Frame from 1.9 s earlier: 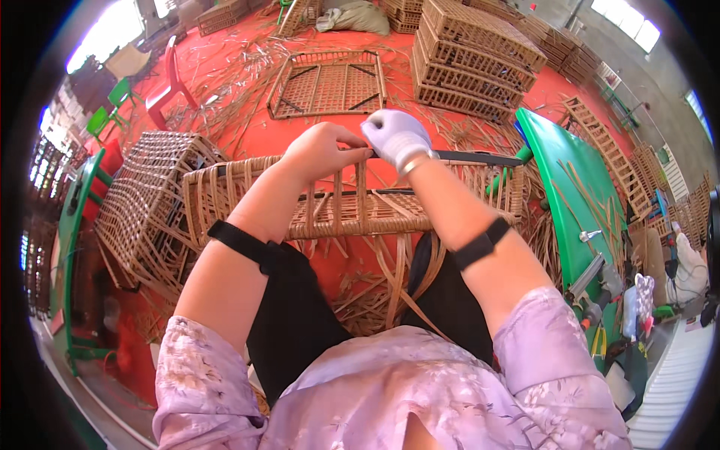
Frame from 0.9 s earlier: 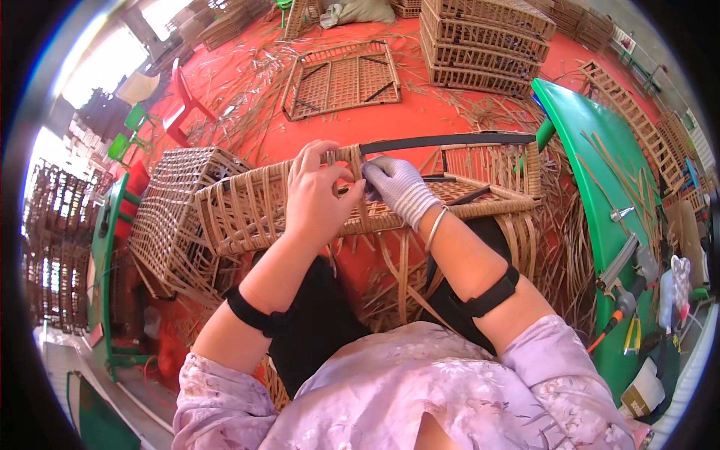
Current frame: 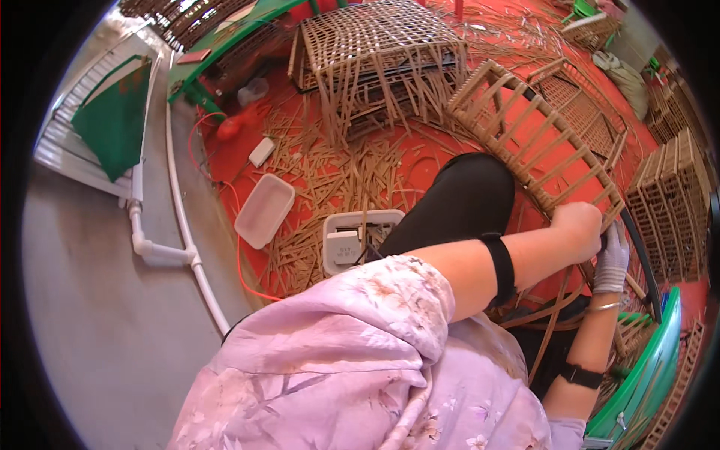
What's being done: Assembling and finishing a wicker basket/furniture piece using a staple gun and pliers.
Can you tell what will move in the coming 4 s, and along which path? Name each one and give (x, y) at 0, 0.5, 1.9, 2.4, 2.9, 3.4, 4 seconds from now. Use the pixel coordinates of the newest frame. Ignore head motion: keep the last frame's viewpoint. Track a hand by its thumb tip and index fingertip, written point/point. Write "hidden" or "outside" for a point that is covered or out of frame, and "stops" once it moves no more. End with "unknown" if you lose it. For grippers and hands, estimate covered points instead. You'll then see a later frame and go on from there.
partly woven wicker basket frame: (574, 197) (573, 201) (587, 225) (588, 223) (587, 219) (582, 221) (601, 229)
tan wicker strip: (608, 219) (594, 219) (598, 219) (599, 223) (606, 227) (604, 234) (611, 248)
left hand: (594, 243)/(583, 236) (591, 229)/(579, 230) (603, 208)/(587, 205) (602, 210)/(585, 206) (615, 203)/(617, 192) (613, 204)/(608, 199) (606, 230)/(621, 229)
right hand: (609, 222)/(601, 218) (591, 229)/(595, 217) (595, 233)/(582, 245) (597, 240)/(583, 251) (602, 246)/(589, 264) (606, 249)/(593, 269) (644, 247)/(631, 244)

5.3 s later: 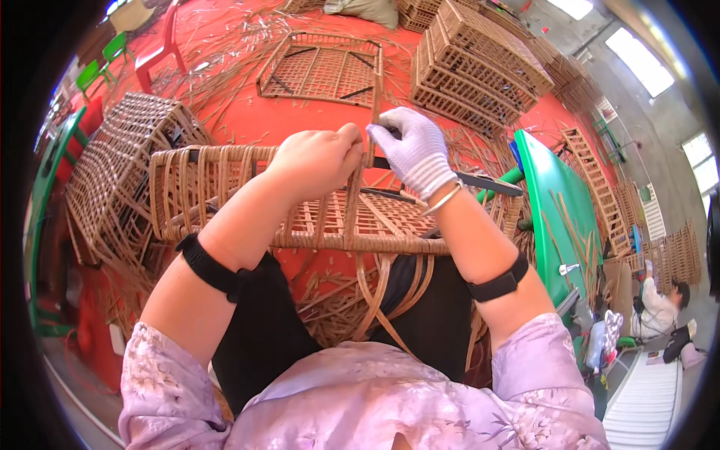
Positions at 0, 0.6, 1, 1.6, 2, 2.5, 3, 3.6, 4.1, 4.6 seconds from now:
tan wicker strip: (372, 129) (361, 163) (362, 179) (361, 173) (359, 173) (361, 161) (377, 151) (375, 135) (391, 173) (389, 181)
left hand: (357, 147)/(348, 143) (371, 158)/(361, 151) (370, 155)/(358, 155) (375, 154)/(356, 168) (376, 154)/(357, 170) (368, 160)/(349, 165) (365, 165)/(359, 144) (365, 165)/(357, 145) (349, 197)/(333, 191) (356, 198)/(340, 190)
right hand: (371, 129)/(377, 127) (366, 159)/(368, 162) (392, 199)/(387, 190) (384, 186)/(378, 171) (388, 170)/(388, 162) (373, 152)/(368, 153) (377, 136)/(380, 145) (370, 149)/(381, 150) (389, 190)/(371, 196) (387, 198)/(371, 202)

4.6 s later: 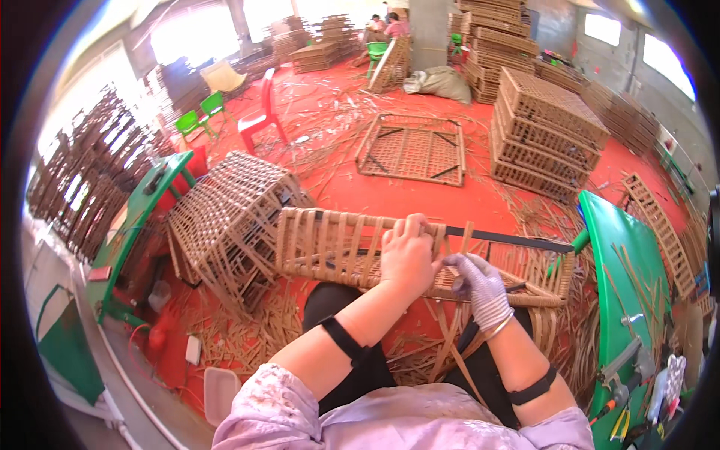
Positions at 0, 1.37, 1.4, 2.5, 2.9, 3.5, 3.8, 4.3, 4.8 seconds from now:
tan wicker strip: (465, 245) (465, 242) (467, 240) (444, 232) (448, 247) (448, 238) (457, 225) (449, 228) (461, 240)
left hand: (440, 259)/(428, 251) (444, 239)/(445, 217) (442, 238)/(444, 218) (448, 235)/(446, 222) (451, 232)/(450, 230) (456, 230)/(447, 237) (454, 222)/(439, 235) (452, 234)/(451, 222) (463, 234)/(461, 238)
right hand: (462, 257)/(451, 261) (461, 258)/(453, 257) (462, 255)/(456, 253) (451, 212)/(454, 217) (468, 255)/(459, 242) (461, 250)/(458, 241) (462, 219)/(464, 219) (454, 225)/(463, 230) (473, 237)/(471, 224)

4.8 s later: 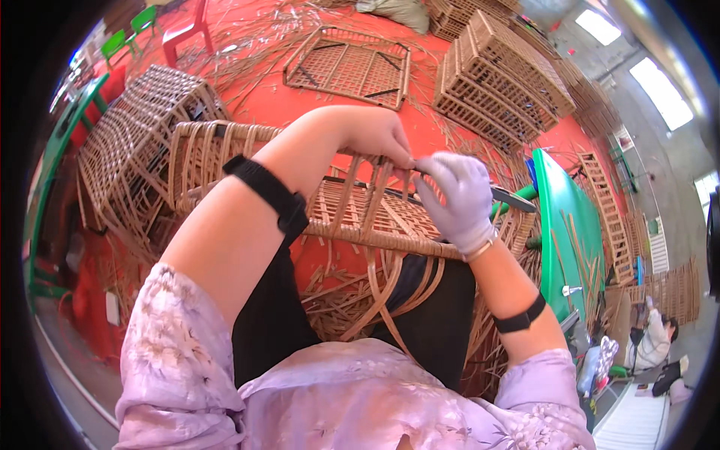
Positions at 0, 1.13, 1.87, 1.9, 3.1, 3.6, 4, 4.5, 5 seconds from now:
partly woven wicker basket frame: (360, 205) (359, 204) (387, 200) (381, 199) (372, 200) (372, 201) (373, 201) stops
gray pneumatic staple gun: (575, 335) (575, 335) (575, 335) (575, 335) (581, 322) (556, 246) (468, 198) (464, 197) (472, 199)
tan wicker strip: (407, 174) (405, 158) (381, 149) (376, 144) (408, 160) (413, 162) (425, 165) stops
left hand: (412, 167)/(406, 171) (409, 176)/(400, 168) (408, 143)/(377, 154) (403, 139)/(372, 151) (415, 154)/(397, 170) (424, 151)/(403, 170) (426, 154)/(409, 170) stops
right hand: (424, 173)/(426, 158) (416, 155)/(418, 154) (569, 293)/(569, 289) (578, 306)/(577, 303) (589, 314)/(586, 318) (552, 259)/(548, 238) (475, 234)/(493, 242) (471, 234)/(485, 232) (470, 237)/(484, 235)

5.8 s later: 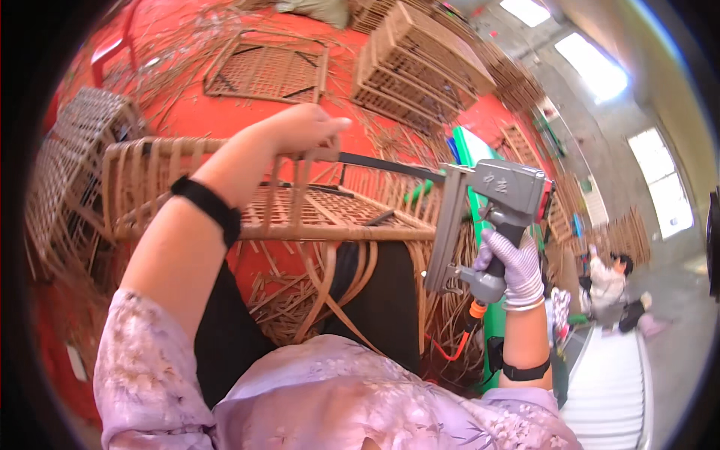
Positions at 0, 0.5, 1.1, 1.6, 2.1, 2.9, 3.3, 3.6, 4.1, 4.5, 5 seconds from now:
partly woven wicker basket frame: (292, 193) (318, 192) (323, 190) (287, 195) (286, 194) (284, 194) (291, 193) (283, 196) stops
gray pneumatic staple gun: (495, 219) (508, 289) (518, 288) stops
yellow-handled cutting pliers: hidden (517, 339) (517, 339) (526, 335) (521, 327) (549, 310) (410, 187) (379, 253) (365, 289) (369, 180) (365, 169)
left hand: (351, 129)/(327, 154) (307, 103)/(298, 126) (303, 94)/(302, 119) (335, 110)/(326, 141) (340, 113)/(331, 138) (351, 112)/(337, 140) (345, 109)/(336, 139) (346, 115)/(335, 143) (344, 114)/(334, 141) (345, 114)/(335, 138) (339, 120)/(339, 140)
right hand: (486, 232)/(483, 225) (515, 283)/(508, 284) (507, 337)/(520, 340) (522, 342)/(529, 342) (510, 331)/(516, 331) (540, 302)/(545, 299) (405, 195)/(418, 164) (398, 248)/(349, 241) (361, 333)/(353, 290) (378, 207)/(399, 178) (381, 193)/(397, 160)

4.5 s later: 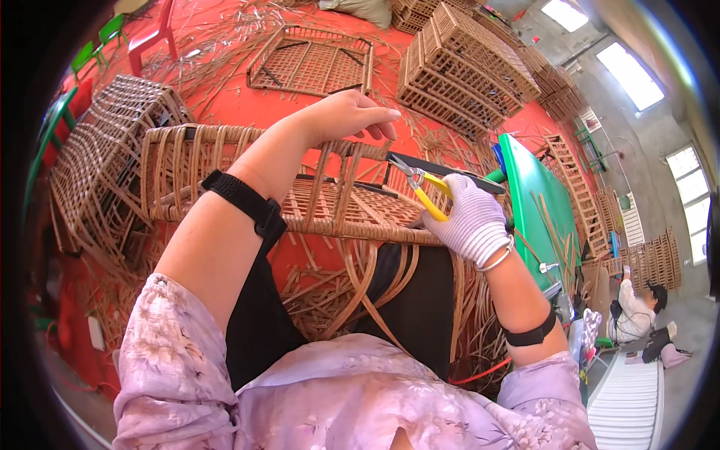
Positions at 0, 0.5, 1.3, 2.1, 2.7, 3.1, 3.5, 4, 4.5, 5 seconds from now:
yellow-handled cutting pliers: (421, 183) (417, 172) (436, 172) (543, 368) hidden hidden hidden hidden hidden hidden
tan wicker strip: (366, 281) (366, 281) (366, 281) (366, 281) (366, 281) (416, 291) (377, 299) (397, 277) (406, 121) (390, 128)
left hand: (401, 114)/(388, 138) (394, 120)/(393, 141) (390, 113)/(379, 139) (394, 123)/(375, 136) (395, 123)/(377, 139) (399, 125)/(378, 139) (398, 124)/(378, 139) (398, 122)/(379, 139) (394, 120)/(377, 141) (384, 119)/(370, 140)
right hand: (428, 212)/(450, 184) (431, 198)/(449, 166) (443, 193)/(466, 168) (556, 350)/(567, 358) (388, 262)/(376, 242) (421, 264)/(417, 254) (381, 260)/(367, 248) (383, 245)/(382, 235) (394, 145)/(392, 139) (384, 139)/(387, 132)

